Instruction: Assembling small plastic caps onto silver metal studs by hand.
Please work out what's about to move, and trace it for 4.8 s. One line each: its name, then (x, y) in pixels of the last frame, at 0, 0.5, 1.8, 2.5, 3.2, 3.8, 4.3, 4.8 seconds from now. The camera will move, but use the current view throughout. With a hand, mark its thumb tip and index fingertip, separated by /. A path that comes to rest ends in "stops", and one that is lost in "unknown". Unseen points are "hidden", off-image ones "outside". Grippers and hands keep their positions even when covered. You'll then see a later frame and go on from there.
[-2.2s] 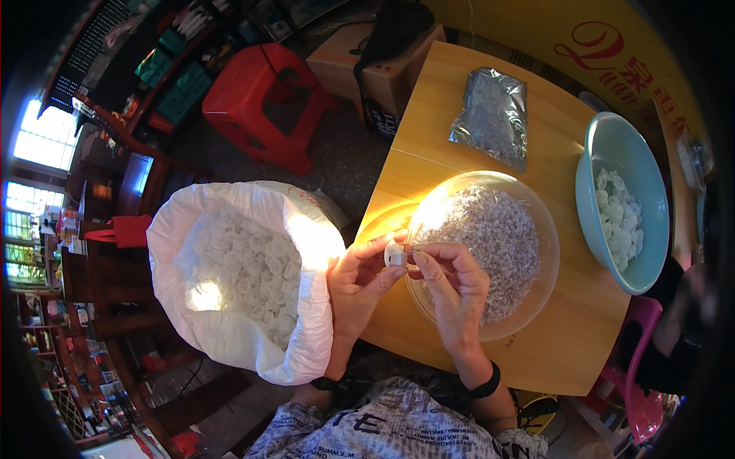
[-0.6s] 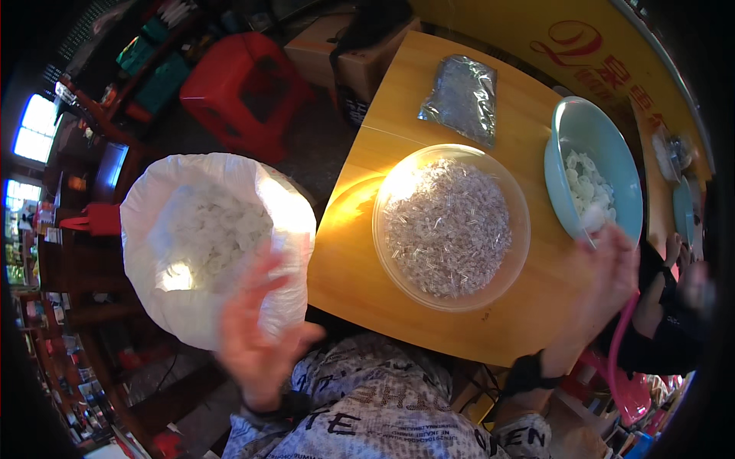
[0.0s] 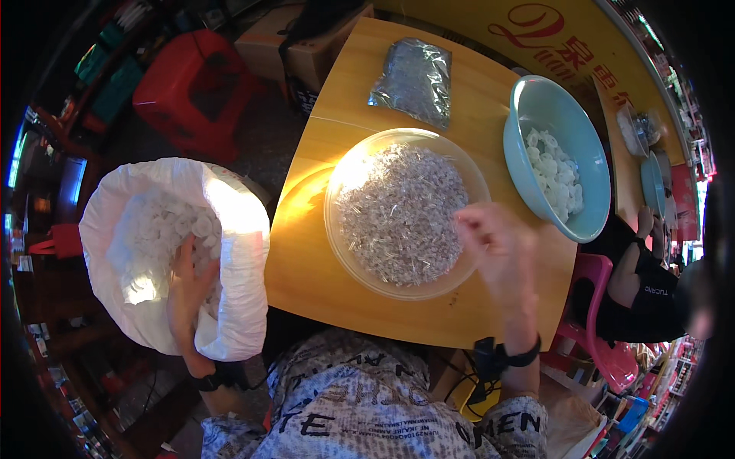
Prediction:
white plastic cap: hidden (215, 241) hidden (353, 227) (321, 220) (315, 198) stops
small silver metal stud: hidden hidden (376, 237) (369, 241) (341, 224) (331, 199) stops
left hand: (215, 266)/(192, 237) (232, 256)/(224, 230) (365, 243)/(370, 244) (341, 224)/(351, 202) (320, 232)/(320, 195) (307, 215)/(310, 188) stops
right hand: (463, 226)/(463, 218) (391, 229)/(395, 223) (389, 237)/(390, 229) (381, 246)/(382, 237) (354, 235)/(352, 222) (340, 210)/(340, 202) stops

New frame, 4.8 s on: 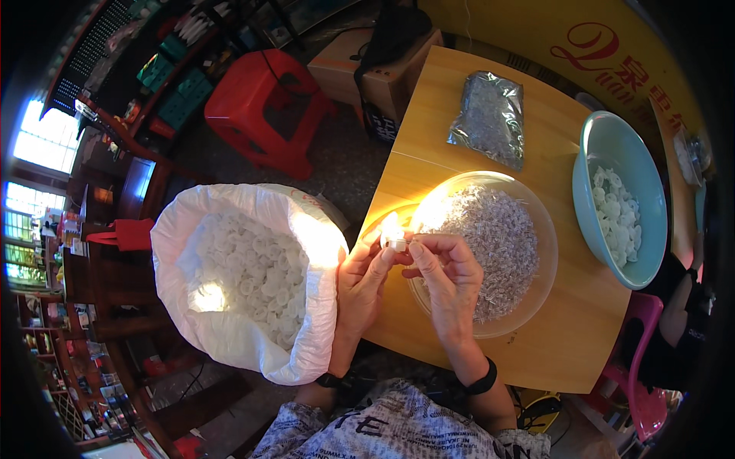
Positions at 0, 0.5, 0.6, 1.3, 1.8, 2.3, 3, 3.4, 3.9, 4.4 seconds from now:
white plastic cap: (393, 235) (391, 238) (391, 238) (393, 243) (411, 263) (441, 293) (601, 252) hidden hidden hidden
white plastic cap: hidden hidden hidden hidden hidden hidden hidden hidden (289, 281) (241, 314)
small silver metal stud: (408, 241) (407, 244) (407, 245) (407, 250) (421, 265) hidden hidden hidden hidden hidden
left hand: (386, 252)/(388, 226) (379, 251)/(388, 228) (379, 252)/(387, 228) (387, 256)/(389, 228) (412, 281)/(405, 241) (441, 311)/(442, 270) (243, 324)/(225, 274) (295, 285)/(279, 247) (303, 290)/(294, 268) (262, 315)/(251, 300)
right hand: (417, 250)/(416, 243) (414, 252)/(414, 241) (414, 252)/(413, 241) (416, 251)/(416, 244) (430, 270)/(429, 261) (459, 296)/(457, 288) (603, 266)/(607, 262) (635, 247)/(637, 243) (498, 263)/(500, 256) (495, 259)/(499, 258)

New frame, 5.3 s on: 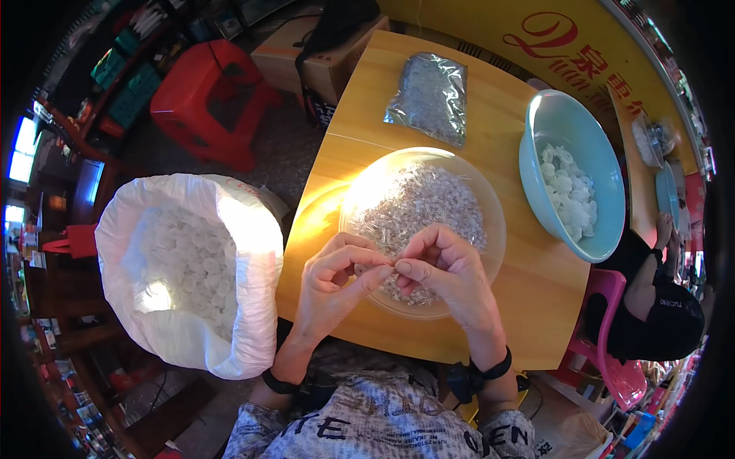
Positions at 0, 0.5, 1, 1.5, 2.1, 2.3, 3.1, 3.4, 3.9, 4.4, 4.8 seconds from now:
white plastic cap: (361, 269) (361, 257) (361, 243) (331, 229) (317, 229) (313, 225) (312, 226) (312, 227) (317, 233) (308, 237) (309, 235)
small silver metal stud: (393, 265) (381, 259) (375, 253) (347, 234) (330, 225) (327, 226) (326, 229) (326, 228) (330, 229) (323, 237) (324, 237)
left hand: (386, 275)/(388, 261) (370, 265)/(371, 256) (367, 262)/(350, 225) (331, 248)/(320, 226) (322, 243)/(314, 215) (318, 242)/(309, 213) (315, 243)/(305, 214) (317, 244)/(307, 218) (321, 252)/(312, 226) stops
right hand: (404, 266)/(410, 255) (392, 267)/(391, 256) (386, 253)/(385, 242) (363, 237)/(358, 229) (342, 233)/(340, 226) (339, 233)/(337, 227) (337, 236)/(334, 227) (337, 236)/(334, 226) (342, 235)/(341, 227) (331, 245)/(333, 235) (333, 245)/(335, 234)

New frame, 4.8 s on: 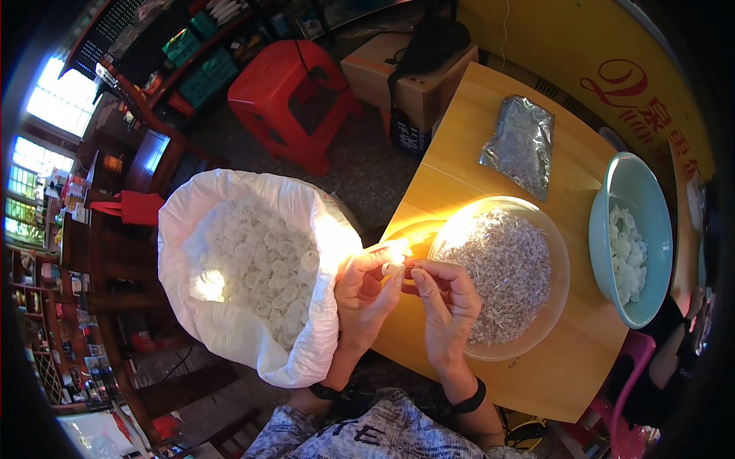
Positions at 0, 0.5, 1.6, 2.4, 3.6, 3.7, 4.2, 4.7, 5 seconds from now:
white plastic cap: (393, 263) (392, 264) (398, 267) (423, 286) hidden hidden hidden hidden hidden
white plastic cap: hidden hidden hidden hidden hidden hidden hidden (442, 365) (448, 297)
left hand: (399, 279)/(394, 258) (398, 277)/(393, 257) (392, 286)/(392, 260) (417, 304)/(421, 271) (317, 304)/(304, 270) (301, 288)/(291, 260) (295, 260)/(291, 238) (444, 377)/(453, 350) (462, 312)/(468, 288)
right hand: (417, 277)/(419, 267) (411, 279)/(417, 268) (421, 272)/(420, 265) (444, 288)/(441, 280) (667, 287)/(668, 282) (667, 282)/(669, 278) (510, 295)/(518, 285) (501, 282)/(504, 276) (495, 293)/(495, 286)

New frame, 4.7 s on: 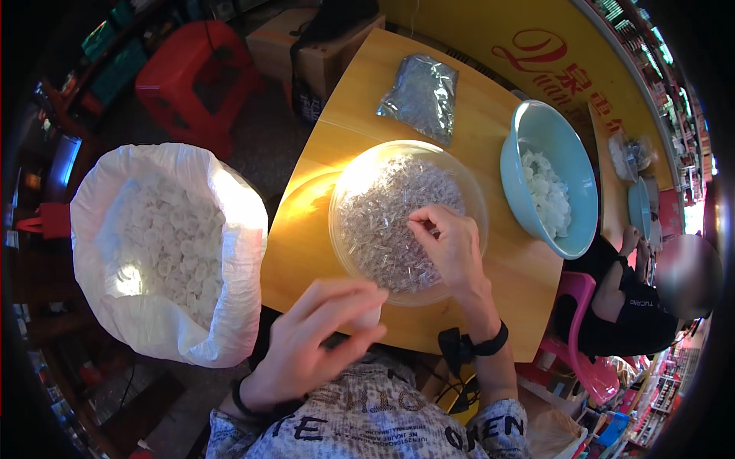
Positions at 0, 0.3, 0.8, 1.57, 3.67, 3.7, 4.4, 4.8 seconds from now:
white plastic cap: (366, 314) (358, 246) (350, 236) (323, 217) (308, 219) (306, 218) (312, 201) (312, 204)
small silver metal stud: (409, 223) (399, 230) (370, 252) (338, 226) (328, 217) (326, 217) (330, 205) (329, 208)
left hand: (372, 329)/(374, 296) (377, 259)/(378, 233) (361, 258)/(362, 244) (306, 215)/(325, 203) (304, 224)/(308, 203) (304, 224)/(307, 203) (313, 220)/(303, 192) (315, 223)/(305, 190)
right hand: (414, 227)/(417, 221) (409, 236)/(407, 230) (375, 257)/(372, 254) (350, 236)/(347, 224) (341, 226)/(339, 217) (341, 225)/(339, 217) (337, 218)/(339, 209) (337, 219)/(338, 211)

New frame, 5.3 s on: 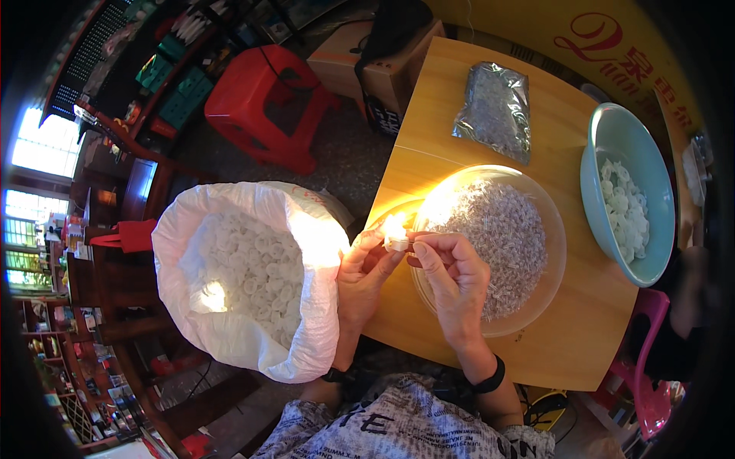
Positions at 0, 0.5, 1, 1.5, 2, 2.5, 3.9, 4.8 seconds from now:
white plastic cap: (396, 238) (399, 246) (419, 264) (439, 290) (556, 249) hidden hidden hidden
white plastic cap: hidden hidden hidden hidden hidden hidden (388, 363) (425, 291)
small silver metal stud: hidden hidden hidden hidden hidden hidden (489, 250) (454, 286)
left hand: (398, 261)/(389, 234) (403, 269)/(395, 234) (420, 283)/(417, 242) (437, 305)/(438, 272) (441, 324)/(430, 277) (276, 243)/(266, 219) (400, 375)/(404, 351) (444, 297)/(447, 287)
right hand: (421, 251)/(420, 242) (427, 250)/(424, 245) (437, 268)/(435, 260) (462, 291)/(456, 284) (577, 262)/(575, 257) (653, 222)/(657, 214) (496, 252)/(497, 252) (462, 286)/(467, 279)

